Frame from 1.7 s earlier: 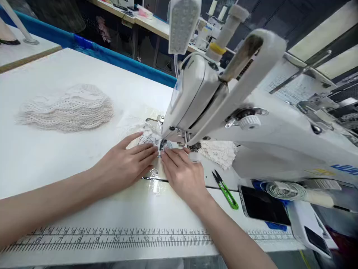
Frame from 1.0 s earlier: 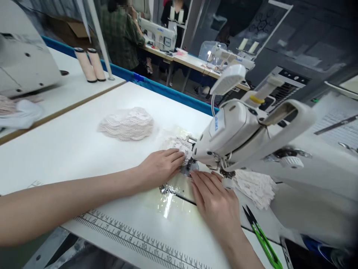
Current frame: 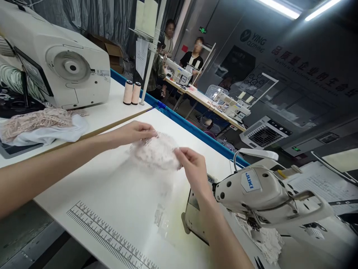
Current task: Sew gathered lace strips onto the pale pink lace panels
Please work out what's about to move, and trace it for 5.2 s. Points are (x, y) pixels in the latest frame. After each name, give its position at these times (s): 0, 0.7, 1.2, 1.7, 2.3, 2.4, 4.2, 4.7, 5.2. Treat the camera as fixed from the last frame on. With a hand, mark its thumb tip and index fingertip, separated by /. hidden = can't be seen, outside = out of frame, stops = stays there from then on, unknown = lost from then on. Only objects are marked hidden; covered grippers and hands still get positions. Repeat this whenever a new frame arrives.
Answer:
pile of gathered lace strips: (265, 239) (265, 239) (265, 239) (265, 239) (253, 222) (248, 218) hidden (245, 228) (253, 236)
green thread snips: (260, 264) (260, 264) (260, 264) outside (194, 266) stops
left hand: (160, 134)/(154, 142) (159, 134)/(160, 129) unknown
right hand: (175, 148)/(172, 157) (179, 147)/(176, 146) (220, 241)/(212, 229) outside (260, 232)/(255, 222) (254, 225)/(254, 218) unknown

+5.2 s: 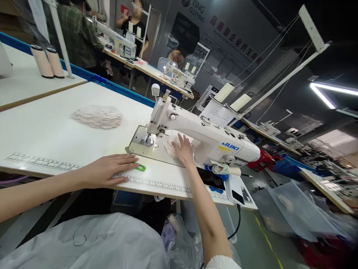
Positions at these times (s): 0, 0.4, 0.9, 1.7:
left hand: (127, 177)/(140, 166) (125, 182)/(142, 168) (128, 183)/(136, 174) (150, 169)/(148, 170)
right hand: (171, 142)/(177, 135) (169, 140)/(174, 134) (167, 140)/(165, 139) (156, 170)/(152, 157)

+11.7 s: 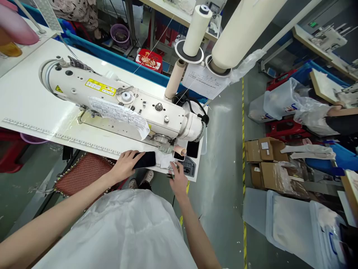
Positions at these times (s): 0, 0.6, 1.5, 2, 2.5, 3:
green thread snips: (171, 176) (173, 174) (184, 175) (159, 174) (166, 162) (163, 163)
black smartphone: (142, 160) (152, 151) (150, 149) hidden hidden hidden
white cloth: (164, 159) (166, 161) (159, 169) (147, 156) (149, 154) (149, 153)
left hand: (132, 166)/(144, 153) (141, 154)/(152, 145) (153, 158)/(150, 160) (135, 153)/(133, 146) (138, 145)/(135, 141) (142, 144)/(138, 138)
right hand: (173, 173)/(169, 163) (173, 170)/(167, 165) (179, 168)/(176, 171) (160, 173)/(155, 169) (168, 167)/(164, 156) (168, 168)/(163, 155)

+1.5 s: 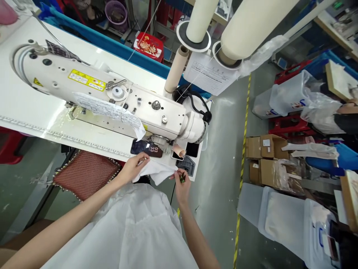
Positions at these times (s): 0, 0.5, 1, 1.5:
green thread snips: (182, 177) (157, 173) (164, 160) (161, 162)
white cloth: (156, 170) (145, 155) (147, 152) (147, 151)
left hand: (150, 158)/(147, 160) (131, 152)/(130, 145) (135, 143)/(133, 138) (139, 142)/(135, 135)
right hand: (177, 170)/(174, 172) (158, 173)/(152, 168) (167, 166)/(162, 154) (167, 167)/(162, 154)

